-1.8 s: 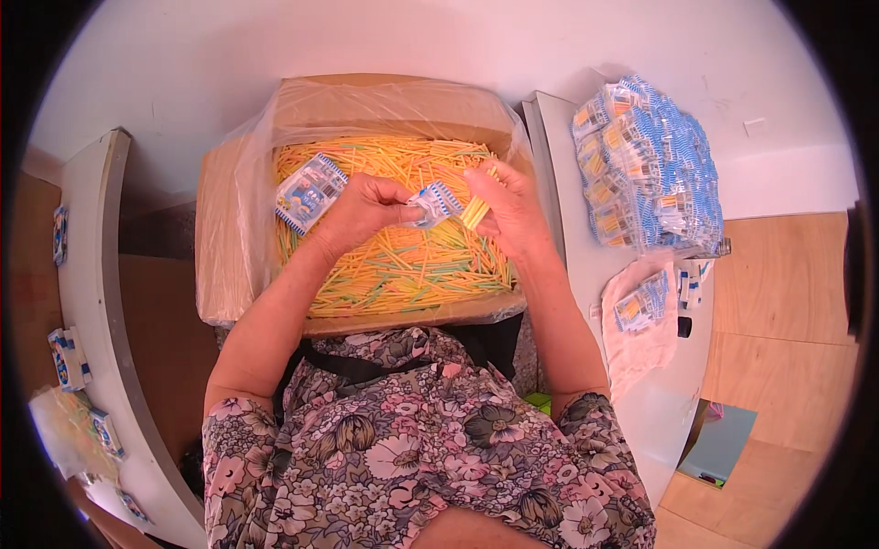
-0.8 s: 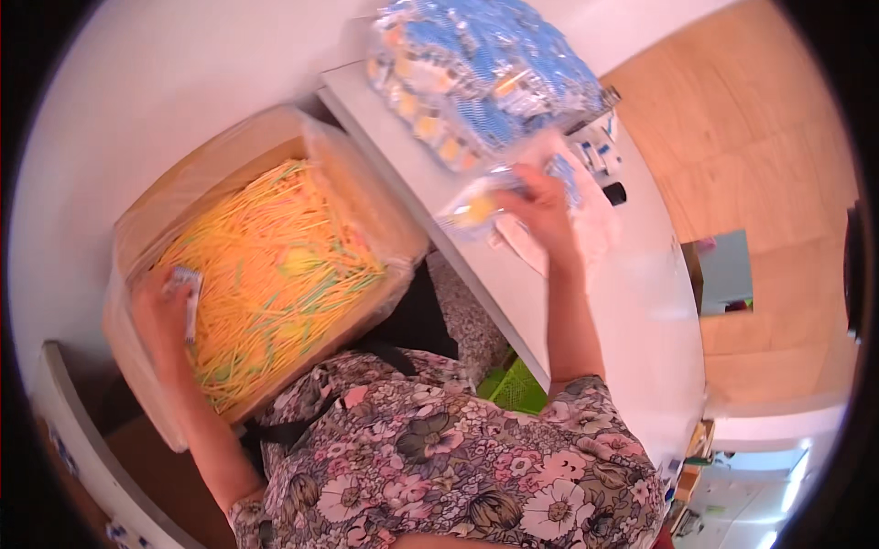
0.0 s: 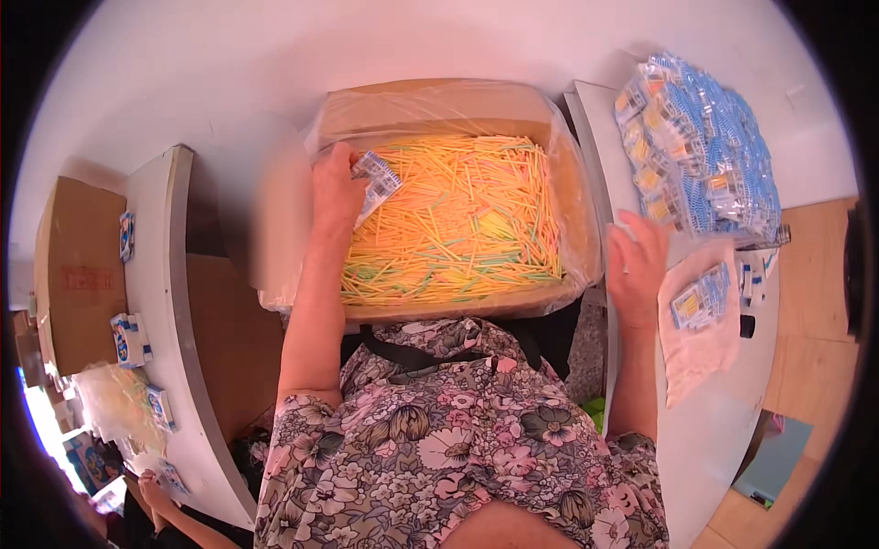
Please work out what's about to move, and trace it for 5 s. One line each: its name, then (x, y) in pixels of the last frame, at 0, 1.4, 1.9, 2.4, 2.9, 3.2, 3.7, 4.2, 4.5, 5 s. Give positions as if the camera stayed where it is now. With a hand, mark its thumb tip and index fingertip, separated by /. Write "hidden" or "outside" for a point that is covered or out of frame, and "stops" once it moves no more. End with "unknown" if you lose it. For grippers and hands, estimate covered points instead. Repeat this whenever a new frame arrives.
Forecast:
blue and white plastic packet: (374, 183) (430, 136) (484, 154) (437, 149) (429, 147) (443, 152) (477, 214) (462, 214) (457, 195) (465, 193)
bunch of thin yellow sticks: hidden hidden hidden (496, 155) (490, 157) (495, 146) (447, 162) (411, 177) (434, 170) (453, 173)
left hand: (364, 180)/(354, 157) (384, 140)/(386, 148) (464, 151)/(461, 156) (409, 144)/(412, 144) (400, 140)/(408, 138) (414, 142)/(423, 142) (432, 198)/(445, 197) (411, 207)/(423, 205) (407, 193)/(421, 192) (418, 183)/(432, 186)
right hand: (621, 240)/(621, 228) (419, 138)/(422, 137) (523, 198)/(527, 188) (502, 178)/(510, 175) (477, 155)/(476, 162) (487, 124)/(485, 131) (437, 151)/(419, 153) (402, 183)/(399, 152) (414, 196)/(406, 125) (418, 196)/(416, 146)

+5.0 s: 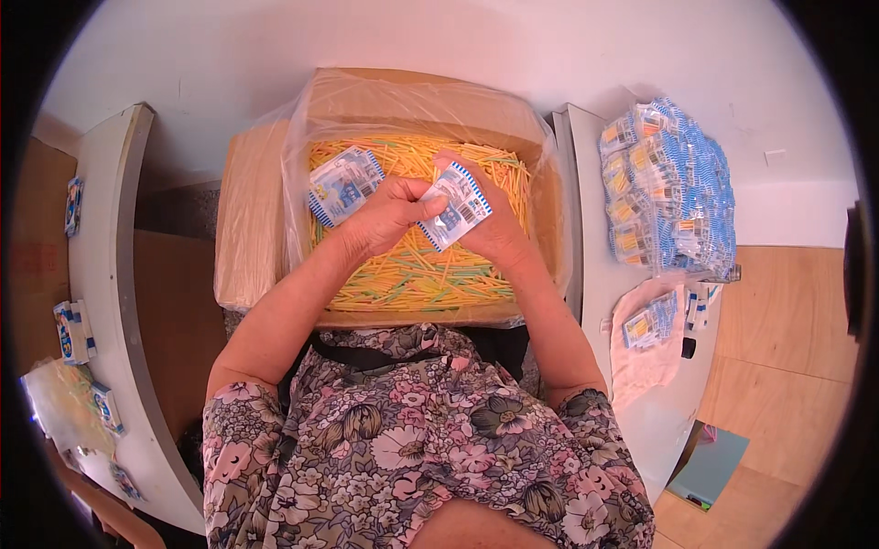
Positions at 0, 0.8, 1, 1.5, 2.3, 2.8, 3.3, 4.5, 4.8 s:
blue and white plastic packet: (453, 206) (442, 217) (466, 232) (476, 314) (479, 250) (474, 249) (544, 235) (621, 327) (621, 327)
blue and white plastic packet: (343, 184) (343, 184) (343, 184) (343, 184) (343, 184) (343, 184) (343, 184) (352, 172) (409, 133)
bunch of thin yellow sticks: (486, 198) (506, 205) (532, 236) (514, 223) (510, 234) (484, 250) (518, 234) hidden hidden
left hand: (444, 201)/(454, 205) (432, 212)/(434, 217) (449, 226)/(448, 226) (465, 293)/(469, 289) (462, 244)/(468, 238) (459, 242)/(463, 238) (480, 220)/(481, 216) (340, 171)/(338, 159) (410, 141)/(415, 133)
right hand: (436, 214)/(445, 157) (508, 172)/(510, 185) (527, 200)/(531, 213) (518, 190)/(515, 207) (499, 201)/(507, 213) (478, 205)/(489, 210) (554, 234)/(556, 229) (494, 228)/(498, 221) (470, 284)/(472, 264)

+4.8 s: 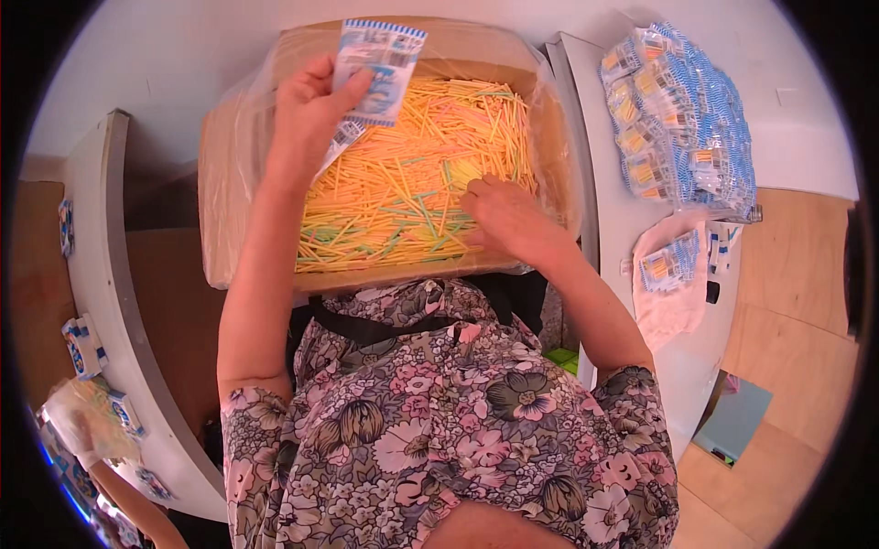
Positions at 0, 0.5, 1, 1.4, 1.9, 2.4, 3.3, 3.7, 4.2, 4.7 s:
blue and white plastic packet: (375, 71) (378, 79) (378, 66) (386, 79) (320, 66) (332, 61) (429, 205) (459, 209) (436, 166) (426, 153)
bunch of thin yellow sticks: hidden hidden hidden hidden hidden hidden hidden (454, 150) (489, 231) (491, 202)
left hand: (368, 76)/(374, 67) (353, 95)/(357, 83) (348, 84)/(350, 71) (364, 98)/(369, 85) (301, 78)/(308, 64) (301, 73)/(313, 59) (401, 197)/(393, 192) (444, 198)/(445, 190) (416, 160)/(421, 164) (404, 149)/(408, 159)
right hand: (474, 233)/(473, 210) (420, 259)/(420, 226) (417, 209)/(420, 170) (503, 245)/(501, 222) (456, 195)/(454, 171) (395, 201)/(387, 189) (432, 172)/(432, 159) (422, 148)/(436, 151) (477, 211)/(488, 211) (469, 206)/(481, 207)

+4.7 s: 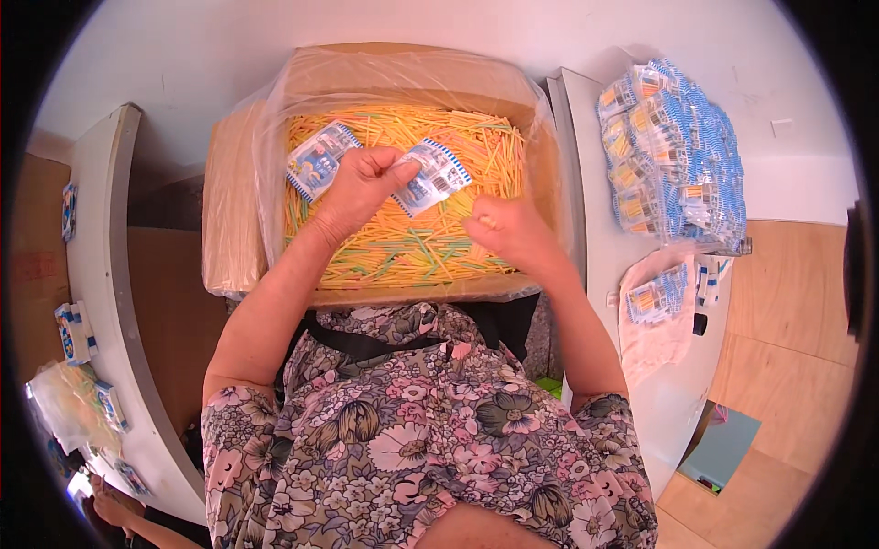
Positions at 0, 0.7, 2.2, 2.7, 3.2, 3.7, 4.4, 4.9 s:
blue and white plastic packet: (429, 176) (427, 184) (635, 274) (650, 284) stops
blue and white plastic packet: (321, 159) (321, 159) (321, 159) (321, 159) (308, 119) (325, 130) (369, 196) (382, 201)
bunch of thin yellow sticks: (486, 222) (497, 217) (648, 268) hidden hidden hidden hidden hidden
left hand: (412, 169)/(415, 179) (416, 185)/(420, 180) (347, 152)/(351, 112) (318, 161)/(302, 119) (305, 126)/(299, 114) (313, 119)/(323, 113) (352, 177)/(356, 167) (367, 193)/(371, 187)
right hand: (466, 225)/(477, 227) (482, 185)/(491, 199) (660, 267)/(671, 258) (663, 248)/(678, 234) (585, 209)/(591, 191) (378, 165)/(384, 163) (391, 168)/(393, 159) (382, 143)/(377, 135)

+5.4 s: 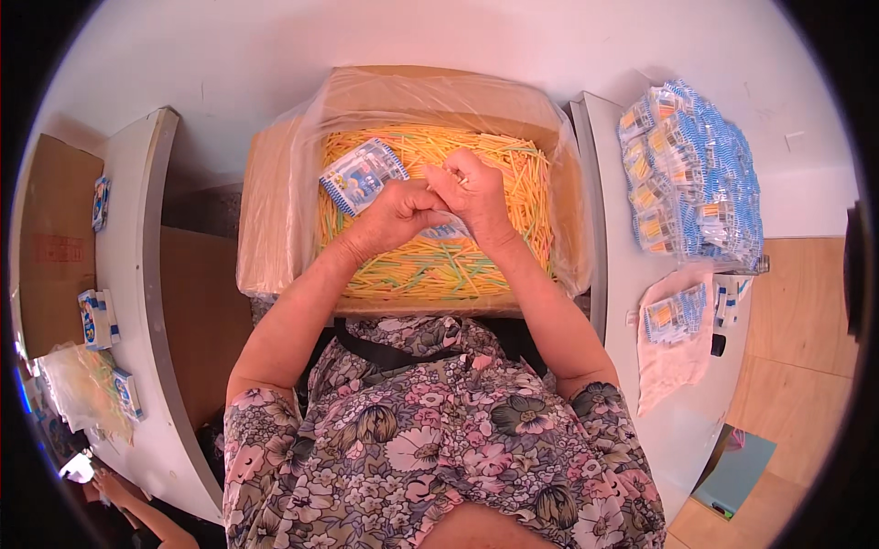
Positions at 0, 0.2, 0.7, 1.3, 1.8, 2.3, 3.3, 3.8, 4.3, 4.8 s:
blue and white plastic packet: (445, 226) (445, 225) (447, 200) (467, 214) (519, 220) (681, 311) (672, 322) stops
blue and white plastic packet: (363, 176) (363, 176) (363, 176) (363, 176) (363, 176) (363, 176) (398, 130) (415, 149) (422, 200) (460, 242)
bunch of thin yellow sticks: (450, 177) (451, 174) (484, 254) (520, 205) (560, 238) hidden hidden hidden hidden hidden
left hand: (442, 220)/(445, 214) (447, 220)/(449, 212) (435, 199)/(436, 201) (467, 230)/(471, 225) (500, 204)/(497, 196) (480, 181)/(487, 155) (445, 139)/(438, 133) (532, 160)/(532, 143) (535, 230)/(542, 222) (508, 254)/(521, 243)
right hand: (424, 175)/(445, 176) (430, 173)/(448, 180) (476, 250)/(484, 253) (494, 197)/(507, 202) (576, 237)/(582, 225) (703, 314)/(715, 308) (530, 201)/(530, 195) (517, 191)/(522, 190) (564, 220)/(565, 218) (529, 235)/(528, 224)

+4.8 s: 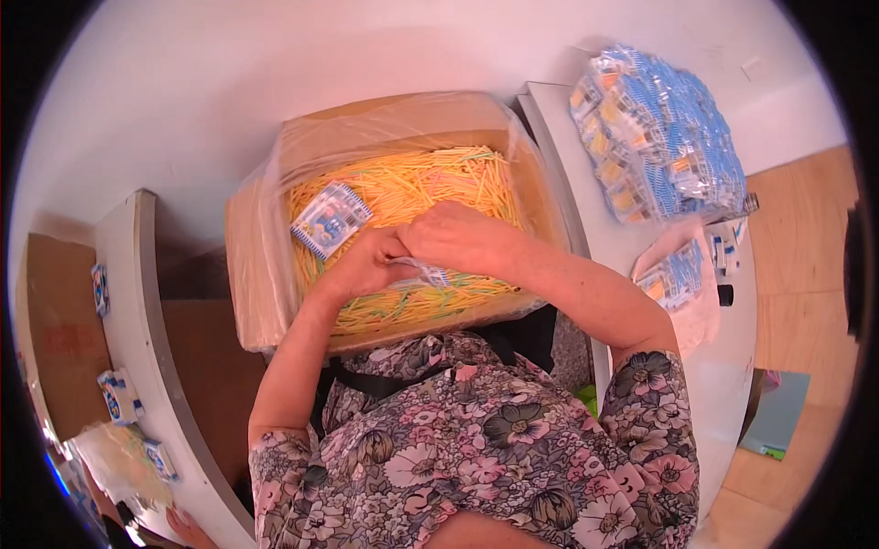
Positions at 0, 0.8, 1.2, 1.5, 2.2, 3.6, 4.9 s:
blue and white plastic packet: (418, 270) (417, 264) (431, 257) (416, 279) (413, 276) (411, 271) (406, 255)
bunch of thin yellow sticks: hidden (376, 227) (388, 223) (407, 233) (392, 229) hidden (377, 226)
left hand: (413, 271)/(421, 258) (386, 271)/(387, 262) (392, 265)/(395, 257) (394, 285)/(402, 273) (387, 285)/(397, 271) (387, 272)/(392, 261) (380, 261)/(380, 251)
right hand: (422, 249)/(420, 238) (378, 208)/(390, 203) (372, 216)/(386, 220) (394, 209)/(403, 215) (382, 227)/(397, 235) (374, 237)/(382, 235) (391, 219)/(391, 223)

